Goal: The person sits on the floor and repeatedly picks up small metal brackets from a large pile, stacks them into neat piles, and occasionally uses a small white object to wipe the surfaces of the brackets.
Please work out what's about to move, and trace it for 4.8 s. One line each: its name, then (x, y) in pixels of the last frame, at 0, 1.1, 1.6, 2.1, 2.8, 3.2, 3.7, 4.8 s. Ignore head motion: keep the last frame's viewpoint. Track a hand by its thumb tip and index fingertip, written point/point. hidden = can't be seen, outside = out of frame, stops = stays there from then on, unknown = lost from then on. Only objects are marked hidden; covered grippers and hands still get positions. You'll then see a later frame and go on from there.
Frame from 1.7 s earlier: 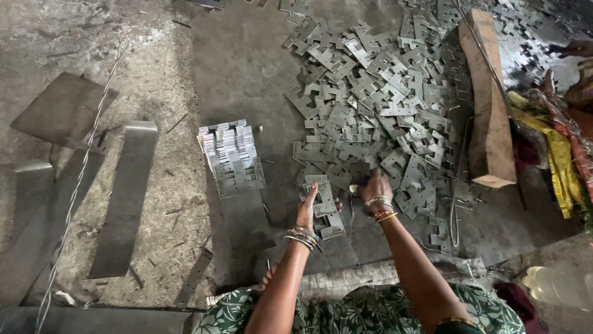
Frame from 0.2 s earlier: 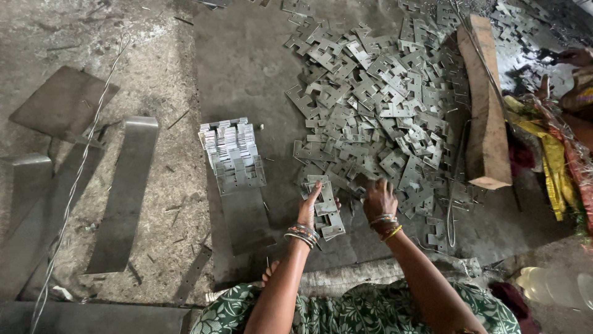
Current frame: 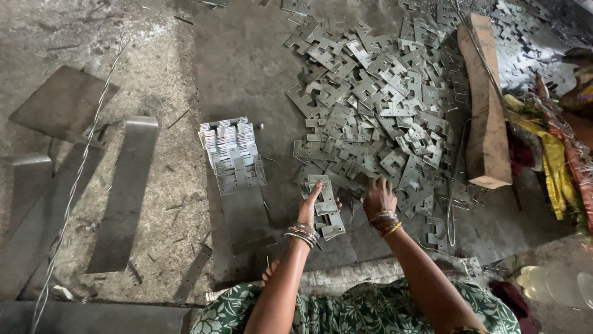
bunch of E-shaped metal plates: (325, 207) (324, 207) (327, 208) (333, 212) (320, 209) (316, 207) (318, 210) (312, 213)
left hand: (318, 183)/(327, 188) (318, 182)/(329, 185) (312, 179)/(326, 183) (310, 179)/(318, 169) (304, 178)/(331, 191) (321, 195)/(324, 188) (298, 183)/(299, 180) (284, 179)/(306, 176)
right hand: (368, 190)/(370, 174) (375, 197)/(365, 187) (346, 204)/(348, 178) (352, 200)/(352, 175) (368, 192)/(369, 175) (359, 174)/(364, 157) (360, 193)/(362, 175) (340, 162)/(333, 147)

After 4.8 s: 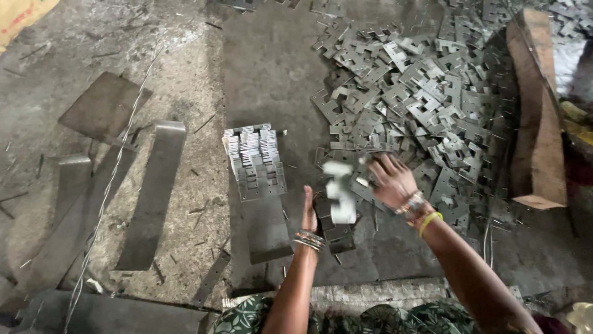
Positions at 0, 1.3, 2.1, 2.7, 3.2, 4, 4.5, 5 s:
bunch of E-shaped metal plates: (334, 221) (331, 218) (334, 216) (339, 215) (334, 212) (286, 221) (267, 228) (275, 232)
left hand: (306, 185)/(329, 182) (310, 187)/(312, 179) (310, 187)/(322, 185) (326, 191)/(332, 187) (319, 186)/(335, 188) (280, 234)/(280, 213) (219, 210)/(247, 195) (260, 207)/(261, 201)
right hand: (365, 171)/(358, 155) (362, 164)/(359, 140) (348, 155)/(357, 152) (374, 195)/(367, 180) (382, 192)/(375, 172) (286, 236)/(297, 184) (272, 238)/(282, 191) (284, 232)/(283, 194)

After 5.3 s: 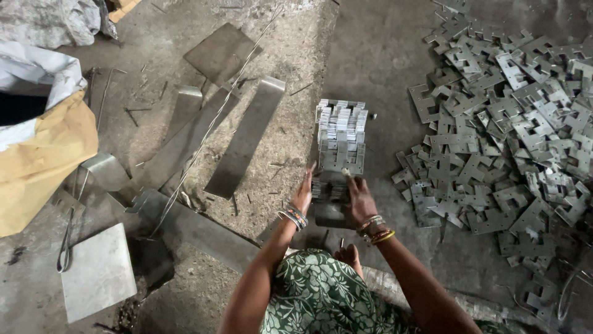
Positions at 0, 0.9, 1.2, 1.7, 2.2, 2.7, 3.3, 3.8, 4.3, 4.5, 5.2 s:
bunch of E-shaped metal plates: (330, 188) (340, 152) (336, 134) (338, 133) (335, 128) stops
bunch of E-shaped metal plates: hidden hidden hidden hidden hidden (433, 174) (371, 187) (372, 184) (374, 187) (374, 188) (375, 195)
neat row of stacked metal plates: (342, 134) (341, 123) (339, 113) stops
left hand: (301, 167)/(310, 154) (348, 244)/(340, 227) (323, 177)/(319, 170) (311, 101)/(318, 105) (307, 92)/(303, 89) (379, 167)/(378, 170) (374, 157)/(378, 162) (372, 157)/(378, 161) (374, 157)/(384, 165) (373, 158)/(384, 165) (375, 159)/(378, 171)
right hand: (340, 199)/(345, 168) (342, 170)/(342, 143) (337, 145)/(362, 105) (325, 143)/(364, 94) (410, 150)/(422, 131) (429, 160)/(442, 157) (398, 203)/(409, 193) (418, 159)/(426, 154) (421, 193)/(436, 176) (419, 194)/(437, 180) (417, 187)/(423, 170)

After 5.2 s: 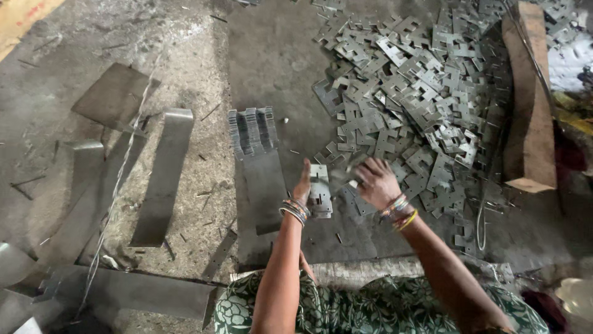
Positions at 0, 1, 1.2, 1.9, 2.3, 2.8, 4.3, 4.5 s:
bunch of E-shaped metal plates: (319, 191) (317, 186) (314, 184) (308, 172) (323, 182) (325, 182) (330, 187) (330, 186)
left hand: (307, 159)/(316, 168) (313, 162)/(320, 162) (307, 158)/(317, 158) (293, 155)/(300, 156) (299, 156)/(328, 163) (303, 159)/(330, 167) (311, 165)/(313, 167) (310, 162)/(324, 166)
right hand: (348, 174)/(348, 157) (347, 171)/(354, 151) (348, 161)/(351, 156) (335, 171)/(338, 163) (396, 175)/(401, 162) (400, 181)/(402, 179) (361, 197)/(349, 181) (354, 186)/(348, 176)

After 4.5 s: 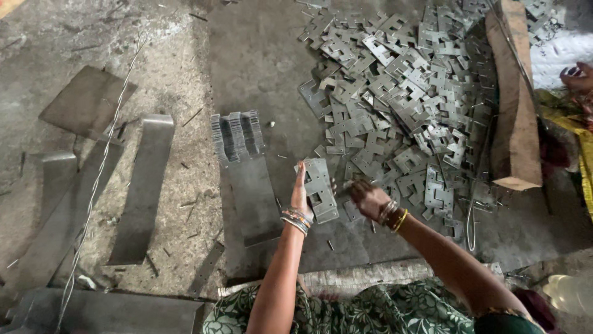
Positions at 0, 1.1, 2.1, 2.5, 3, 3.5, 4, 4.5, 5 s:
bunch of E-shaped metal plates: (320, 189) (318, 196) (313, 190) (319, 193) (326, 196) (334, 200) (332, 201) (330, 197) (330, 204)
left hand: (298, 166)/(313, 168) (299, 169)/(314, 171) (291, 169)/(303, 165) (299, 166)/(322, 171) (317, 175)/(323, 172) (320, 176)/(321, 176) (317, 178)/(323, 173) (320, 178)/(325, 175) (320, 177)/(331, 179)
right hand: (344, 189)/(338, 179) (404, 176)/(404, 151) (354, 164)/(337, 151) (390, 181)/(383, 155) (397, 189)/(396, 163) (381, 199)/(382, 173) (378, 187)/(372, 161) (373, 177)/(364, 157) (413, 193)/(409, 170)

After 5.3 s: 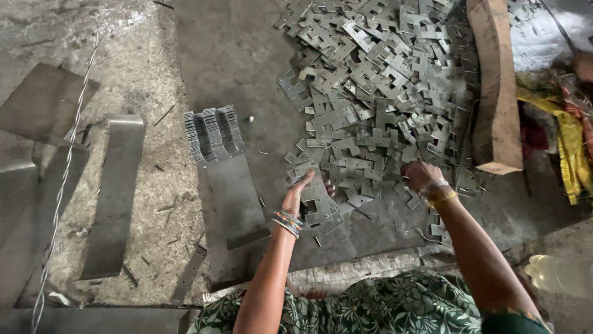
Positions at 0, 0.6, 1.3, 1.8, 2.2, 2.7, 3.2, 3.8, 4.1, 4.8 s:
bunch of E-shaped metal plates: (317, 198) (324, 199) (318, 194) (314, 192) (310, 185) (315, 190) (313, 189) (312, 184) (316, 190) (304, 189)
left hand: (309, 172)/(321, 178) (322, 179)/(327, 173) (317, 177)/(325, 173) (305, 167)/(316, 167) (304, 166)/(311, 163) (307, 165)/(316, 162) (297, 161)/(312, 158) (294, 158)/(312, 160) (307, 169)/(318, 170) (293, 163)/(304, 166)
right hand: (403, 179)/(395, 168) (400, 185)/(409, 167) (370, 165)/(387, 159) (369, 163)/(387, 159) (363, 159)/(370, 149) (347, 178)/(359, 169) (327, 173)/(349, 158) (355, 170)/(348, 156) (358, 192)/(340, 178) (376, 206)/(374, 199)

